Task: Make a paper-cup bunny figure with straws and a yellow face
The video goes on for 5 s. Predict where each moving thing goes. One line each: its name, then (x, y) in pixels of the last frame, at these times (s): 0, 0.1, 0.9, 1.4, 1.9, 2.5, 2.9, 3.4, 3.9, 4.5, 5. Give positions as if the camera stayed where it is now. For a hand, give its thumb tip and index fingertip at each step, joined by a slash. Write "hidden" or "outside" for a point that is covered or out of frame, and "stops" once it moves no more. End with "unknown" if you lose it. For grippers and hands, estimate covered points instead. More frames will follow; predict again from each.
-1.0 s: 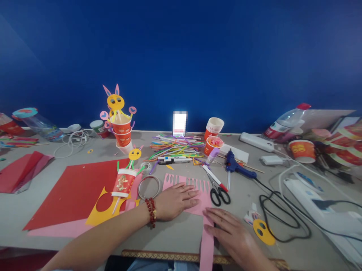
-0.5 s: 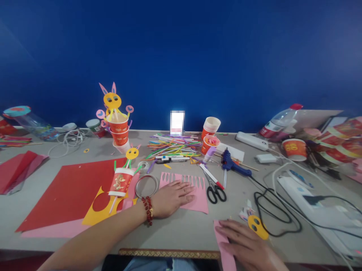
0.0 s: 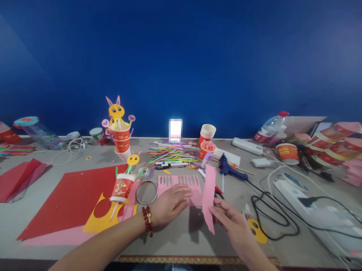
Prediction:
pink paper strip: (209, 197) (195, 192) (196, 178) (174, 187) (175, 193) (175, 201) (175, 197) (175, 196) (177, 192) (183, 185) (180, 182)
left hand: (187, 202)/(195, 194) (190, 201)/(191, 194) (179, 191)/(172, 201) (170, 176)/(175, 179) (178, 187)/(181, 203) (180, 190)/(185, 215) (180, 190)/(182, 200) (178, 189)/(177, 202) (178, 191)/(177, 203) (176, 186)/(174, 198) (169, 180)/(169, 191)
right hand: (210, 207)/(205, 202) (196, 201)/(194, 199) (202, 163)/(194, 168) (176, 196)/(168, 191) (177, 189)/(183, 196) (177, 186)/(180, 192) (178, 187)/(183, 194) (178, 186)/(183, 195) (180, 186)/(178, 190) (191, 174)/(194, 183) (193, 180)/(192, 184)

